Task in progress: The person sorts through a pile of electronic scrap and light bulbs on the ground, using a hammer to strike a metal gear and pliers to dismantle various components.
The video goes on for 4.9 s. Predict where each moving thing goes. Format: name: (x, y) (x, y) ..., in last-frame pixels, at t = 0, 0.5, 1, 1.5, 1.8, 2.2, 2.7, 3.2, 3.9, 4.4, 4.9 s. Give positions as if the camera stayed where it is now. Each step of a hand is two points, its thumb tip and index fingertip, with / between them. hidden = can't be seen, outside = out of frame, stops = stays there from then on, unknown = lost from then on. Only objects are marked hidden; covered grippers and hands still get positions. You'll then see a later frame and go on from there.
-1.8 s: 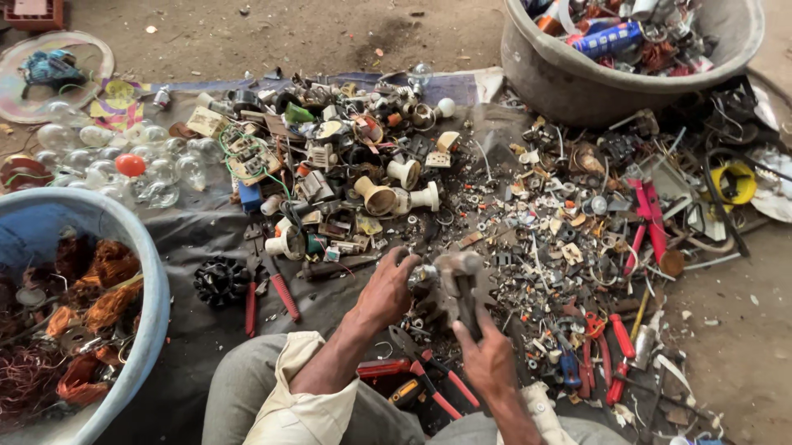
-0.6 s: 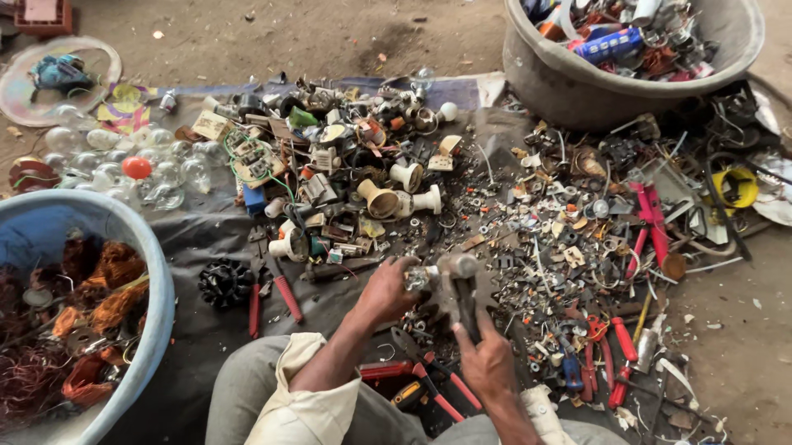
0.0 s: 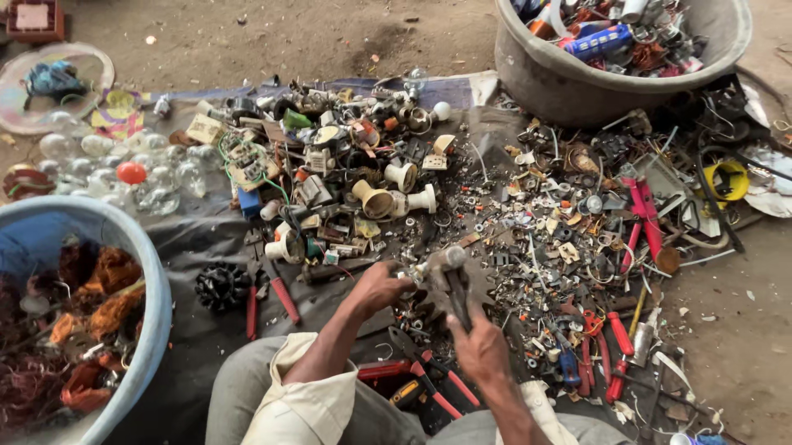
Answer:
metal hammer: (453, 279) (459, 282) (463, 280) (462, 292) (467, 298) stops
clear glass light bulb: (407, 274) (408, 280) (415, 277) (414, 279) (420, 287) (420, 281) (410, 272) (204, 172) (185, 84) stops
white light bulb: (442, 110) (442, 110) (442, 110) (442, 110) (442, 110) (442, 110) (442, 110) (442, 110) (442, 110) (442, 110) (432, 127)
left hand: (413, 288)/(410, 276) (413, 294)/(404, 269) (399, 290)/(414, 261) (401, 292)/(414, 267) (427, 304)/(433, 275) (412, 294)/(423, 271) (418, 285)/(416, 263) (217, 184)/(221, 186) (397, 250)/(393, 239) (399, 254)/(394, 242) (404, 298)/(402, 285)
right hand: (453, 320)/(463, 302) (459, 318)/(474, 295) (459, 320)/(474, 294) (456, 322)/(461, 306) (454, 319)/(471, 301) (477, 301)/(474, 293) (476, 293)/(483, 284) (468, 295)/(475, 286) (466, 283)/(472, 274) (480, 147)/(486, 141) (436, 124)/(444, 122)

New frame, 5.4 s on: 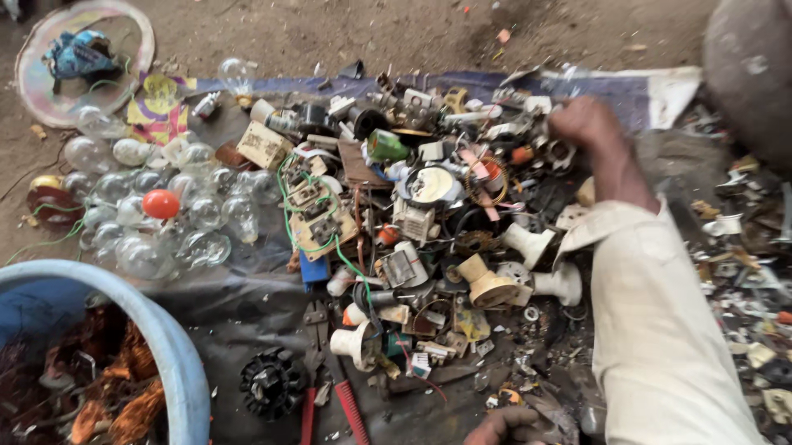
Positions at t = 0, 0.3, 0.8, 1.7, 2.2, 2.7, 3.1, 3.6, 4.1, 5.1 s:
metal hammer: outside outside outside outside outside outside outside (620, 441) outside outside
white light bulb: hidden hidden hidden (556, 434) (562, 425) (565, 438) (567, 438) (558, 437) (557, 436) outside
clear glass light bulb: (563, 89) (571, 221) (563, 266) (546, 357) stops
left hand: (520, 433)/(514, 411) (508, 427)/(505, 406) (531, 433)/(531, 397) (531, 414)/(548, 375) (547, 419)/(544, 368) (552, 427)/(549, 378) (555, 426)/(548, 372) (547, 421)/(546, 373) (546, 420)/(542, 372) (539, 418)/(555, 390)
right hand: (554, 119)/(556, 101) (574, 269)/(577, 242) (533, 413)/(533, 384) outside outside outside outside outside/(619, 443) outside outside

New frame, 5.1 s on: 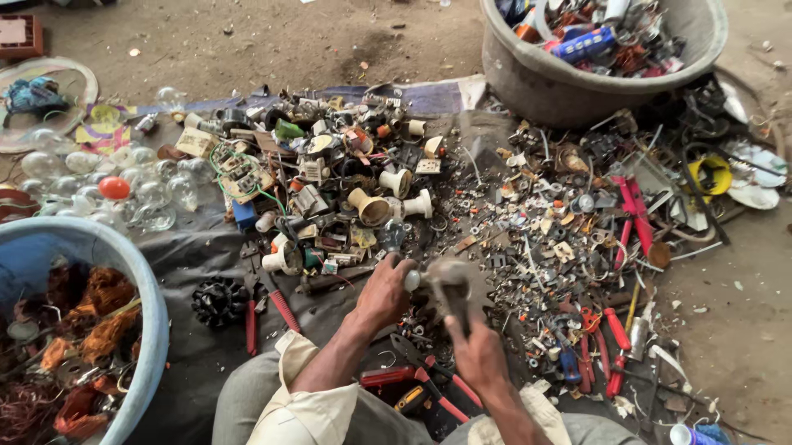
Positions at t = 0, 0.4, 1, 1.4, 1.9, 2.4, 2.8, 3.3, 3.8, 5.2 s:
metal hammer: (453, 292) (452, 294) (457, 289) (459, 290) (450, 290) (460, 289) (468, 294) (471, 300) (468, 297) (471, 288)
white light bulb: (412, 281) (411, 281) (412, 280) (412, 279) (413, 277) (415, 279) (396, 266) (155, 212) stops
left hand: (408, 289)/(415, 268) (417, 292)/(411, 273) (416, 285)/(412, 276) (420, 290)/(414, 273) (414, 289)/(418, 266) (406, 290)/(417, 265) (396, 289)/(402, 258) (221, 202)/(209, 201) (422, 269)/(416, 259) (423, 283)/(424, 269)
right hand: (452, 316)/(455, 308) (452, 318)/(458, 306) (456, 319)/(465, 300) (455, 319)/(465, 298) (453, 319)/(465, 301) (459, 320)/(468, 303) (463, 315)/(455, 325) (466, 316)/(463, 325) (460, 315)/(457, 320) (467, 312)/(460, 315)

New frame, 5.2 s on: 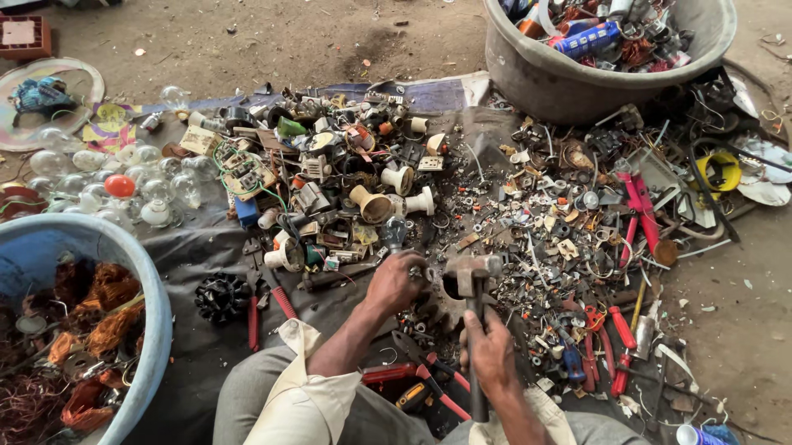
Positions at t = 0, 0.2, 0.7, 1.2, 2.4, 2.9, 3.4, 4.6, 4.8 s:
metal hammer: (473, 288) (468, 290) (471, 303) (475, 302) (471, 300) (455, 289) (463, 285) (456, 290) (457, 292)
clear glass light bulb: (395, 231) (395, 231) (395, 231) (395, 231) (417, 277) (410, 279) stops
left hand: (426, 284)/(426, 270) (425, 286)/(426, 268) (413, 256)/(411, 254) (455, 304)/(453, 282) (417, 290)/(415, 262) (415, 286)/(411, 269) (415, 279)/(413, 268) stops
right hand: (468, 312)/(462, 316) (463, 320)/(469, 300) (464, 326)/(468, 321) (479, 308)/(472, 304) (459, 321)/(458, 325) (452, 320)/(456, 321) (462, 318)/(470, 304) (455, 319)/(462, 314) (453, 319)/(466, 308)

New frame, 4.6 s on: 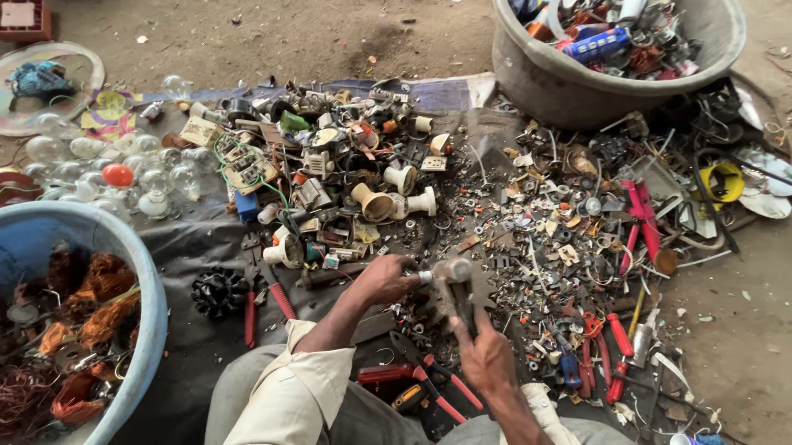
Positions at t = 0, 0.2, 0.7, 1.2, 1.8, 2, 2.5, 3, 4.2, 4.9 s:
left hand: (417, 279)/(416, 268) (420, 278)/(415, 268) (416, 285)/(420, 263) (409, 288)/(418, 264) (422, 284)/(415, 273) (421, 284)/(413, 270) (423, 291)/(423, 266) (429, 282)/(431, 262) (426, 289)/(426, 262) (427, 292)/(427, 274)
right hand: (457, 320)/(463, 315) (455, 320)/(467, 309) (455, 320)/(464, 312) (458, 317)/(467, 310) (455, 319)/(463, 314) (461, 319)/(470, 308) (457, 319)/(459, 320) (466, 313)/(459, 317) (462, 318)/(464, 310) (454, 317)/(463, 297)

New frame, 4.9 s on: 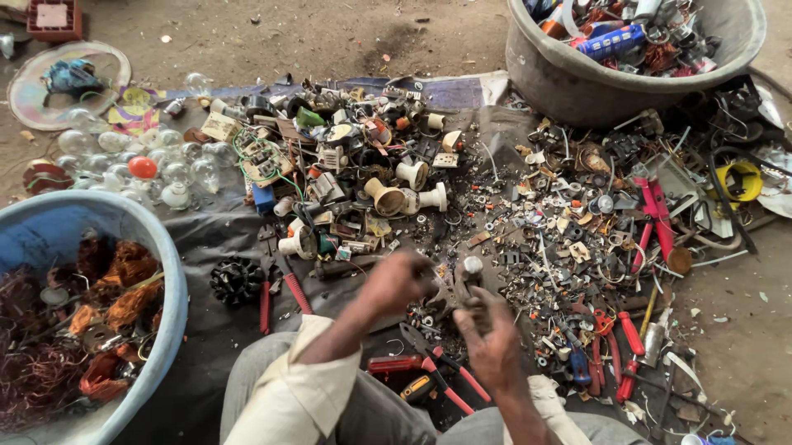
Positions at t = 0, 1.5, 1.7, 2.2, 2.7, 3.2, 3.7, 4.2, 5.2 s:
clear glass light bulb: (418, 274) (342, 204) (227, 184) hidden hidden hidden hidden hidden hidden
small yellow-brown circuit board: hidden hidden hidden hidden (365, 146) (402, 244) (419, 284) (421, 285) (427, 292)
left hand: (437, 288)/(437, 270) (352, 219)/(331, 194) (243, 187)/(217, 177) (319, 179)/(317, 171) (379, 175)/(376, 170) (388, 240)/(393, 238) (398, 270)/(398, 272) (407, 265)/(407, 264) (414, 294)/(414, 280)
right hand: (464, 314)/(474, 294) (468, 334)/(487, 307) (464, 333)/(482, 313) (463, 336)/(484, 305) (458, 335)/(483, 302) (455, 319)/(468, 294) (439, 318)/(432, 310) (439, 316)/(432, 305) (446, 308)/(450, 298)

